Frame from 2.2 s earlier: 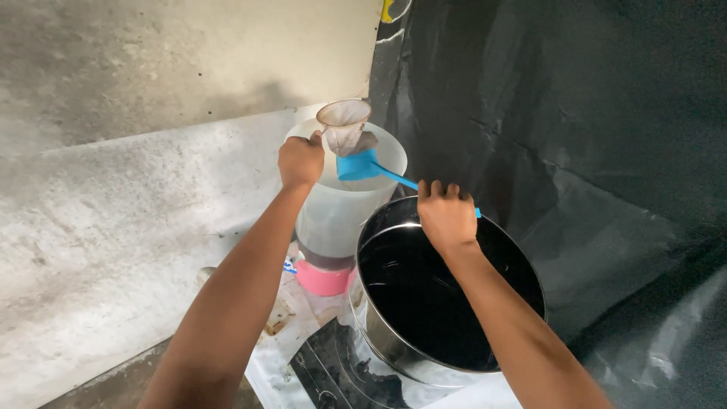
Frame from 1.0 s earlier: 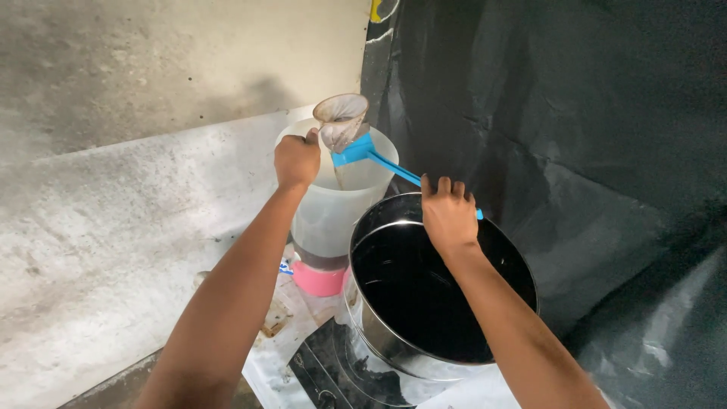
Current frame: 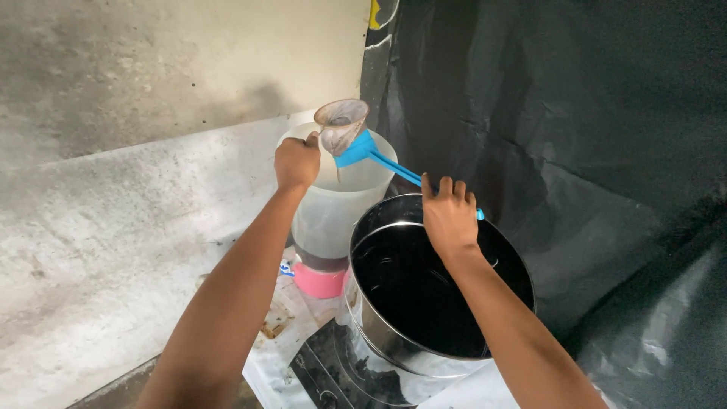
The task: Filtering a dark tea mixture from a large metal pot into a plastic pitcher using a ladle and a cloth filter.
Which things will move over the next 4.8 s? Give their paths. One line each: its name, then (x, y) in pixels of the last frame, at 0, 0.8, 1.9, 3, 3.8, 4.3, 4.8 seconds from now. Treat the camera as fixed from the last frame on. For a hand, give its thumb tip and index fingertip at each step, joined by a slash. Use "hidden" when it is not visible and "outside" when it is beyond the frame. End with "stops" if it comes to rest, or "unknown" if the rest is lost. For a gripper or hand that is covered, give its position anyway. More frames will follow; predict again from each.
blue plastic ladle: (368, 150) (369, 151) (354, 173) (386, 154) (380, 160) (384, 141) (385, 149)
cloth filter with wire rim: (340, 124) (338, 127) (329, 113) (333, 134) (322, 133) (316, 134) (314, 117)
left hand: (311, 136)/(314, 160) (312, 140)/(313, 162) (299, 129)/(302, 152) (303, 143)/(303, 165) (297, 146)/(298, 166) (290, 154)/(292, 177) (284, 141)/(288, 172)
right hand: (440, 190)/(427, 179) (440, 190)/(428, 179) (426, 199)/(415, 191) (441, 194)/(450, 205) (444, 197)/(441, 218) (434, 199)/(434, 216) (436, 210)/(430, 226)

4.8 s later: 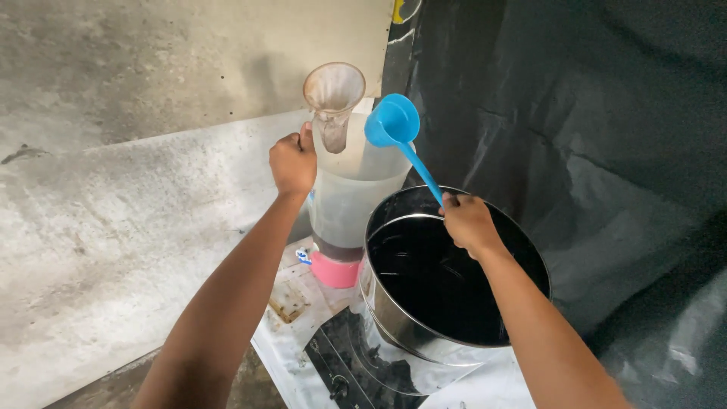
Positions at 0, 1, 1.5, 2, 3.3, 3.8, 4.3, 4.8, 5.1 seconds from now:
blue plastic ladle: (400, 137) (402, 138) (365, 158) (374, 160) (397, 155) (378, 156) (378, 156) (381, 165) (367, 167)
cloth filter with wire rim: (333, 106) (344, 95) (356, 94) (363, 97) (349, 139) (347, 143) (349, 144) (341, 111) (338, 97)
left hand: (304, 128)/(307, 158) (312, 105)/(317, 130) (324, 104)/(326, 130) (324, 103)/(327, 129) (319, 157)/(324, 179) (322, 158)/(326, 179) (325, 159)/(326, 179) (311, 132)/(314, 151) (305, 114)/(311, 138)
right hand: (447, 198)/(442, 214) (463, 214)/(459, 212) (435, 214)/(435, 204) (437, 191)/(435, 193) (447, 170)/(445, 169) (433, 166)/(424, 158) (434, 167)/(425, 159) (453, 179)/(446, 179) (442, 189)/(438, 197)

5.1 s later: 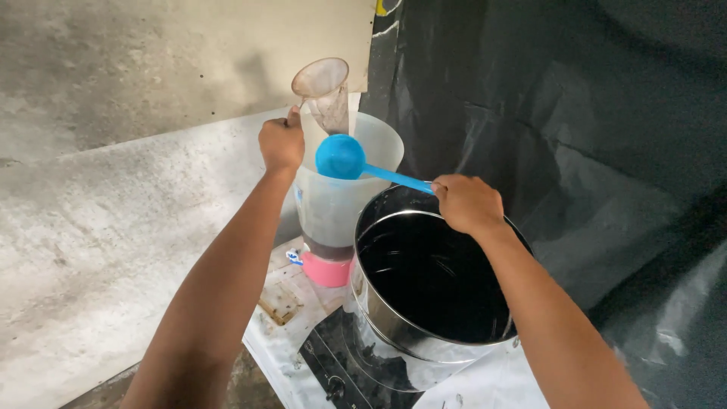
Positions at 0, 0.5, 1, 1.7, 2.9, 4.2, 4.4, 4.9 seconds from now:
blue plastic ladle: (358, 165) (393, 154) (448, 222) (439, 251) (434, 265) (439, 241) (447, 222) (425, 151)
cloth filter with wire rim: (325, 93) (320, 114) (337, 130) (334, 149) (339, 153) (335, 155) (339, 158) (343, 163)
left hand: (291, 112)/(299, 136) (292, 131)/(297, 154) (306, 136)/(292, 165) (309, 152)/(305, 175) (311, 158)/(308, 182) (315, 162)/(304, 184) (314, 162)/(304, 186) (319, 163)/(304, 188)
right hand: (435, 184)/(431, 192) (469, 195)/(482, 224) (548, 243)/(560, 280) (496, 276)/(512, 280) (479, 290)/(496, 290) (521, 269)/(533, 276) (541, 242)/(566, 242) (506, 159)/(528, 178)

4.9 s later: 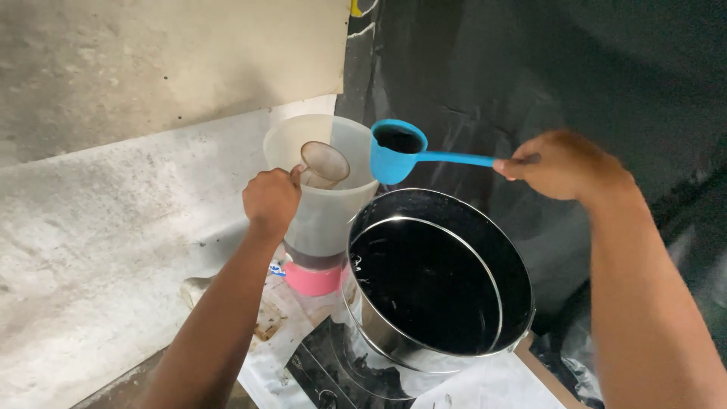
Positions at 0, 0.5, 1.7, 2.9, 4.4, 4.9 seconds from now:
blue plastic ladle: (412, 156) (371, 140) (356, 148) (367, 131) (389, 169) (390, 168)
left hand: (299, 167)/(283, 193) (295, 166)/(283, 190) (291, 164)/(282, 189) (290, 162)/(283, 190) stops
right hand: (493, 164)/(513, 182) (419, 158)/(437, 160) (399, 180)/(411, 171) (430, 203)/(434, 198) (442, 237)/(447, 239) (441, 236)/(447, 239)

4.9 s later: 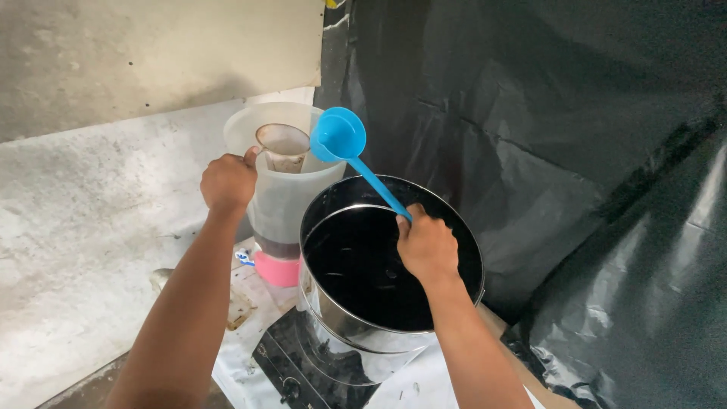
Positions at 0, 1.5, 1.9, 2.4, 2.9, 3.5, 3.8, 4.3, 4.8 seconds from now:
blue plastic ladle: (350, 153) (348, 153) (350, 155) (348, 153) (348, 152) (349, 153) (347, 155) (350, 154) (315, 155)
cloth filter with wire rim: (283, 149) (281, 146) (283, 146) (282, 146) (281, 145) (282, 146) (280, 146) (282, 146) (289, 91)
left hand: (249, 148)/(246, 180) (249, 147)/(245, 181) (249, 147)/(247, 179) (248, 147)/(246, 180) (248, 147)/(245, 180) (248, 147)/(245, 179) (246, 147)/(242, 178) (243, 141)/(239, 169) (249, 78)/(241, 104)
right hand: (399, 221)/(407, 225) (399, 222)/(404, 228) (398, 223)/(405, 229) (399, 222)/(406, 229) (399, 222)/(406, 228) (402, 222)/(406, 225) (400, 223)/(406, 225) (401, 225)/(408, 220) (381, 219)/(386, 209)

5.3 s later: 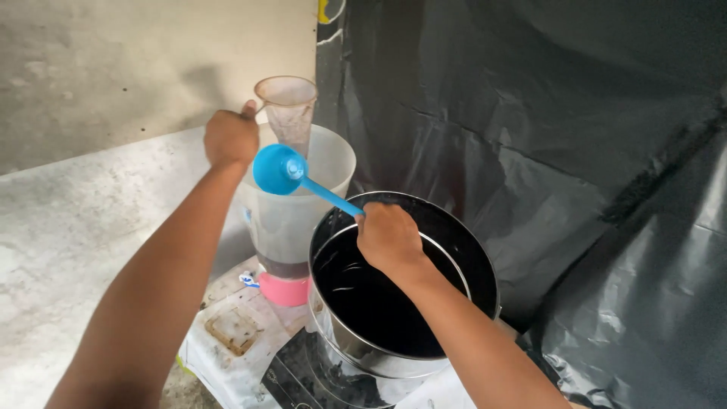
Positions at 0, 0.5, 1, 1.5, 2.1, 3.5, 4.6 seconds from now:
blue plastic ladle: (299, 177) (295, 171) (317, 162) (326, 158) (325, 151) (336, 164) (337, 164)
cloth filter with wire rim: (289, 109) (298, 111) (298, 110) (288, 111) (289, 114) (292, 138) (288, 146)
left hand: (250, 104)/(239, 127) (255, 103)/(256, 130) (252, 106)/(251, 131) (238, 117)/(244, 144) (241, 132)/(247, 164) (258, 155)/(259, 185) (262, 172)/(261, 203)
right hand: (361, 221)/(365, 219) (364, 203)/(361, 209) (378, 195)/(375, 190) (391, 196)/(386, 188) (392, 192)/(385, 183) (407, 209)/(394, 189) (406, 220)/(387, 193)

